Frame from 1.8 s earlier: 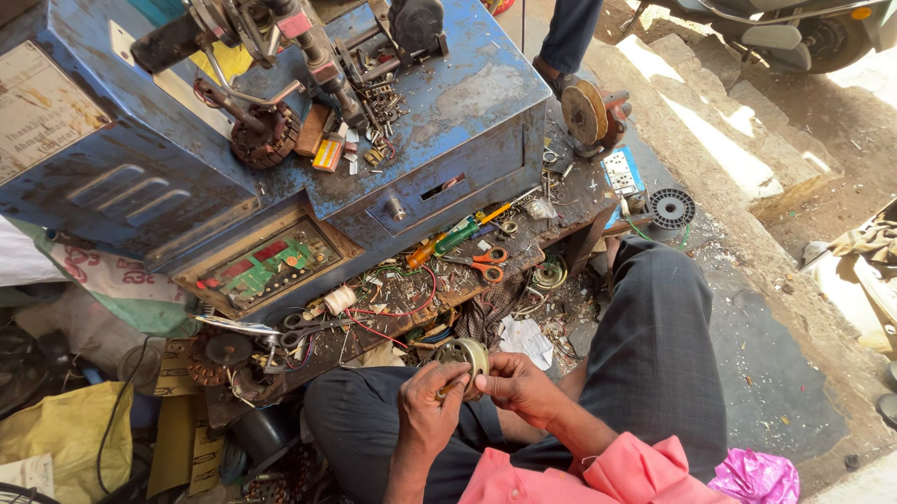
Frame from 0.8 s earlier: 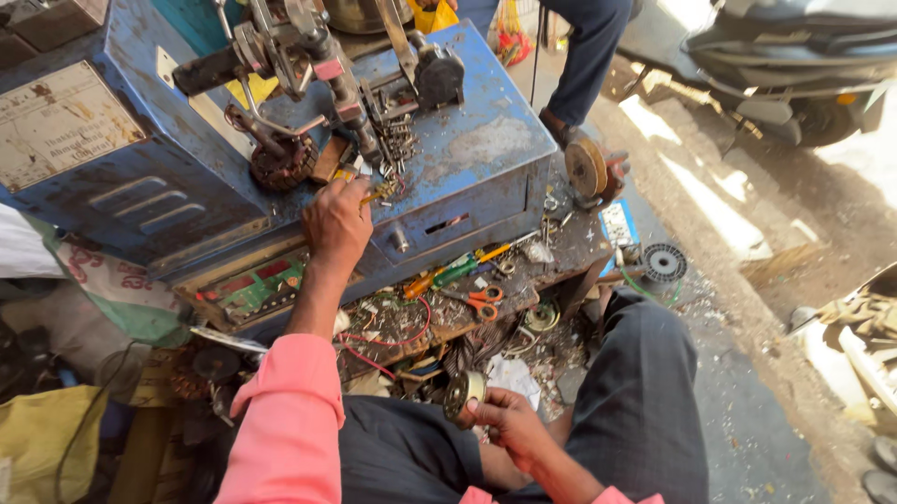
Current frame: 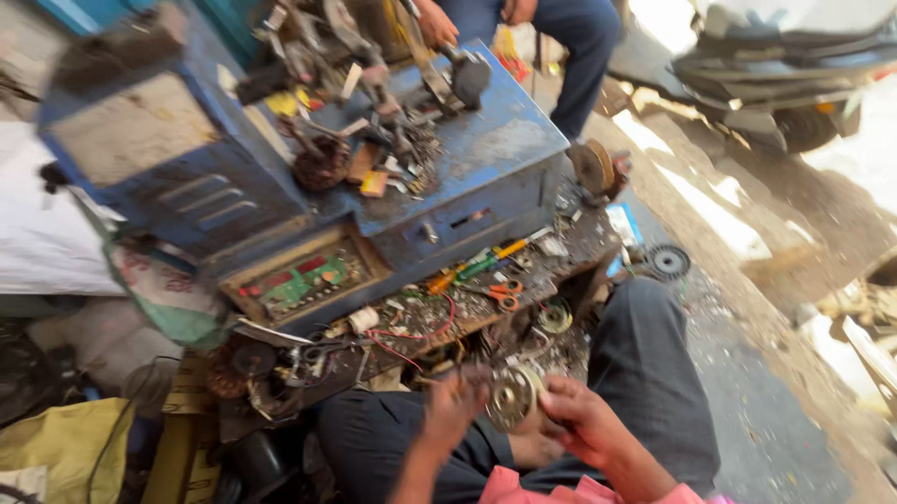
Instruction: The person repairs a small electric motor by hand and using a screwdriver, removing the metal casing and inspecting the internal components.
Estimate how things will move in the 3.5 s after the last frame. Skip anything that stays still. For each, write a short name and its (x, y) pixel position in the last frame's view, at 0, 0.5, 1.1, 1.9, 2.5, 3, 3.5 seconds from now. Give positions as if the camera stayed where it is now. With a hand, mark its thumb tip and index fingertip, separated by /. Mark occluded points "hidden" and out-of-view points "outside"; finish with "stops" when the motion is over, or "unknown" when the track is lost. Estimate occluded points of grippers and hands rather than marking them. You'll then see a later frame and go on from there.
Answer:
round brass-coloured motor casing: (513, 398) (468, 400) (582, 438) (624, 401) (511, 365) (499, 401) (504, 391)
small yellow-handled screwdriver: hidden hidden (534, 452) (494, 439) (420, 383) (393, 366) (365, 348)
left hand: (482, 383)/(486, 376) (484, 406)/(482, 407) (565, 463)/(568, 451) (510, 433)/(506, 422) (451, 378)/(444, 374) (370, 295)/(364, 299) (386, 335)/(384, 335)
right hand: (547, 396)/(532, 393) (559, 387)/(546, 386) (610, 443)/(600, 426) (655, 420)/(634, 399) (509, 377)/(512, 356) (496, 417)/(499, 405) (498, 410)/(504, 397)

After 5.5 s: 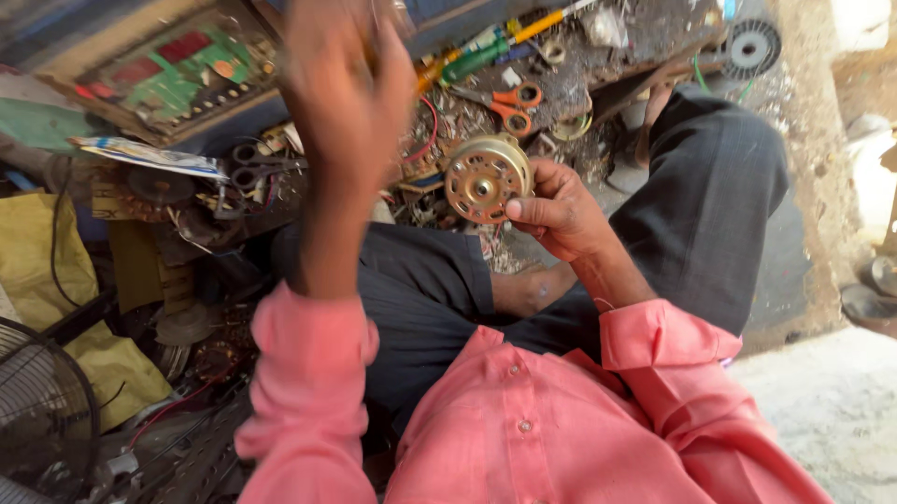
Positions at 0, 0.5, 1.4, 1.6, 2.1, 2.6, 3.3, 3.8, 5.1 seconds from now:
round brass-coloured motor casing: (486, 181) (484, 177) (496, 194) (495, 194) (493, 194) (496, 194) (490, 191) (510, 199) (504, 208)
small yellow-handled screwdriver: hidden (466, 206) (477, 221) (475, 223) (465, 211) (471, 222) (438, 210) (418, 203) (451, 204)
right hand: (514, 209)/(507, 182) (497, 214)/(493, 186) (498, 214)/(494, 192) (498, 215)/(491, 192) (499, 218)/(493, 193) (500, 221)/(495, 198) (492, 224)/(493, 202) (496, 256)/(512, 144) (494, 265)/(491, 167)

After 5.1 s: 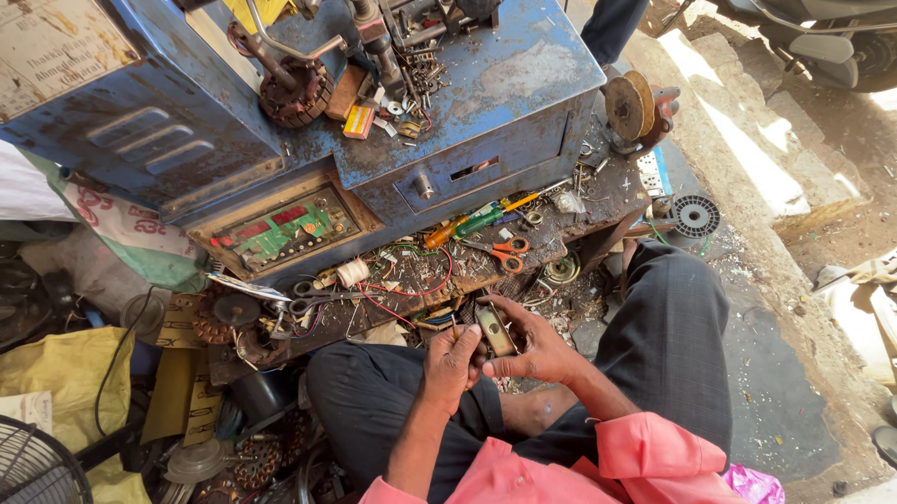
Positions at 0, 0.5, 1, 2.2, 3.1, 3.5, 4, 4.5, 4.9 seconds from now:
round brass-coloured motor casing: (493, 330) (495, 331) (505, 319) (536, 321) (566, 305) (576, 302) (553, 312) (542, 298) (522, 295)
small yellow-handled screwdriver: (453, 330) (429, 332) (403, 276) (357, 269) (427, 298) (409, 295) hidden hidden hidden
left hand: (472, 329)/(476, 348) (476, 331)/(475, 339) (428, 259)/(428, 259) (372, 248)/(366, 245) (427, 297)/(424, 288) (409, 295)/(406, 287) (443, 338)/(446, 332) (532, 347)/(532, 352) (523, 339)/(523, 344)
right hand: (488, 373)/(481, 300) (489, 370)/(485, 300) (494, 353)/(498, 288) (535, 343)/(535, 317) (592, 307)/(552, 291) (600, 306)/(563, 279) (572, 315)/(540, 295) (553, 298)/(530, 306) (527, 293)/(525, 298)

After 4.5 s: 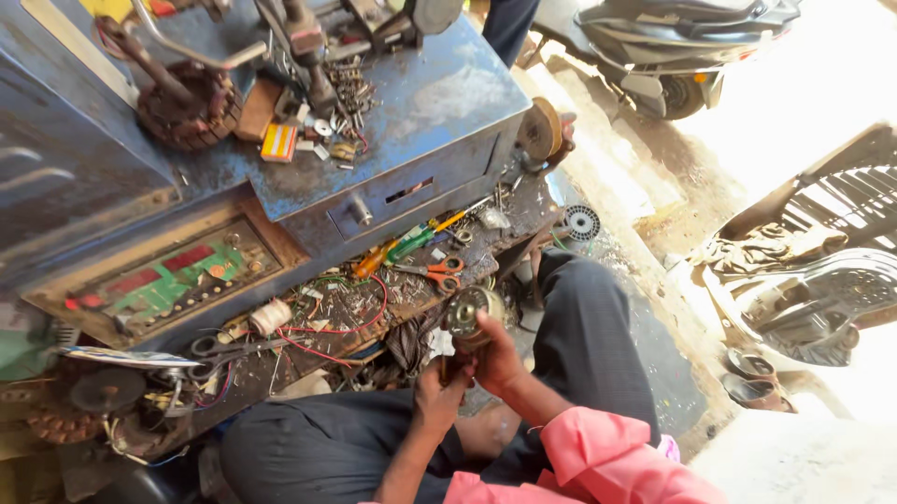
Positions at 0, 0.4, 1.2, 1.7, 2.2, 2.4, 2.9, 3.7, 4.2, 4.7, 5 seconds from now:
round brass-coloured motor casing: (472, 316) (451, 317) (448, 323) (479, 313) (436, 358) (428, 348) (422, 371) (407, 346) (407, 355) (413, 370) (424, 374)
small yellow-handled screwdriver: hidden hidden (443, 395) (338, 321) (428, 377) (438, 387) (437, 402) (418, 382) (420, 392) (424, 409) (425, 413)
left hand: (470, 368)/(469, 372) (458, 360)/(458, 365) (450, 355)/(448, 352) (361, 314)/(358, 313) (406, 339)/(432, 332) (391, 340)/(423, 329) (385, 362)/(412, 352) (371, 342)/(393, 336) (375, 354)/(397, 346) (378, 367)/(396, 358) (388, 361)/(409, 348)
right hand: (484, 315)/(461, 327) (458, 314)/(456, 320) (452, 326)/(451, 299) (479, 314)/(465, 298) (437, 401)/(436, 323) (438, 389)/(449, 308) (637, 382)/(496, 282) outside/(508, 348) outside/(501, 354) (481, 471)/(458, 340) (419, 403)/(411, 318)

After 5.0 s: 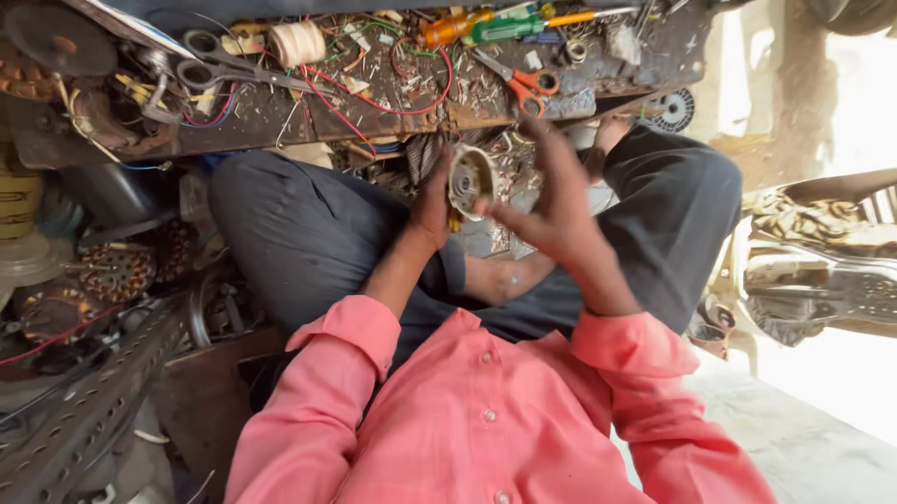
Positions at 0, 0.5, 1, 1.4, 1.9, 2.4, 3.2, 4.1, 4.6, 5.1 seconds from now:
round brass-coloured motor casing: (471, 182) (595, 136) (708, 167) (701, 165) (620, 165) (620, 175) (608, 179) (511, 140) (523, 158) (510, 171)
small yellow-handled screwdriver: (453, 221) (457, 159) (501, 143) (551, 125) (591, 188) (585, 199) (573, 226) (460, 186) (453, 148) (438, 157)
left hand: (442, 147)/(467, 145) (488, 153)/(493, 153) (573, 59)/(562, 49) (601, 128)/(604, 103) (619, 180)/(630, 161) (609, 185)/(626, 164) (591, 201)/(606, 178) (477, 154)/(487, 146) (479, 169)/(490, 152) (476, 166)/(487, 161)
right hand: (479, 218)/(527, 114) (573, 162)/(602, 98) (786, 168)/(702, 101) (784, 164)/(686, 86) (694, 150)/(592, 85) (694, 148)/(579, 95) (688, 148)/(564, 100) (562, 154)/(546, 112) (531, 164)/(531, 132) (511, 176)/(518, 127)

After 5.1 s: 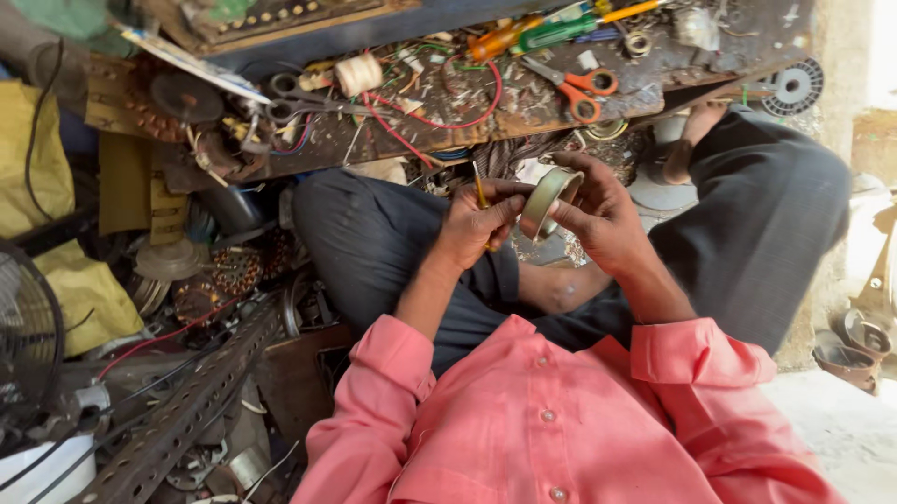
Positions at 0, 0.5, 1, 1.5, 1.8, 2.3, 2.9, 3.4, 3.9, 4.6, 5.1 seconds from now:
round brass-coloured motor casing: (551, 203) (560, 218) (579, 193) (541, 188) (548, 189) (552, 204) (536, 211) (543, 210) (534, 205) (534, 214) (527, 214)
small yellow-handled screwdriver: (481, 193) (503, 207) (450, 195) (474, 186) (482, 191) (482, 197) (482, 205) (492, 219) (496, 210) (490, 224) hidden
left hand: (516, 201)/(529, 194) (534, 220)/(538, 212) (492, 200)/(491, 190) (507, 204)/(510, 192) (514, 204)/(518, 199) (527, 213)/(528, 213) (517, 210)/(518, 200) (527, 215)/(520, 207) (521, 214)/(516, 218) (519, 220)/(511, 214) (517, 224)/(513, 214)
right hand: (550, 208)/(558, 161) (540, 221)/(554, 162) (547, 197)/(571, 151) (523, 212)/(544, 162) (529, 210)/(547, 162) (528, 216)/(542, 175) (564, 165)/(525, 165) (537, 188)/(541, 157) (517, 205)/(533, 154) (531, 189)/(526, 163) (530, 193)/(529, 167)

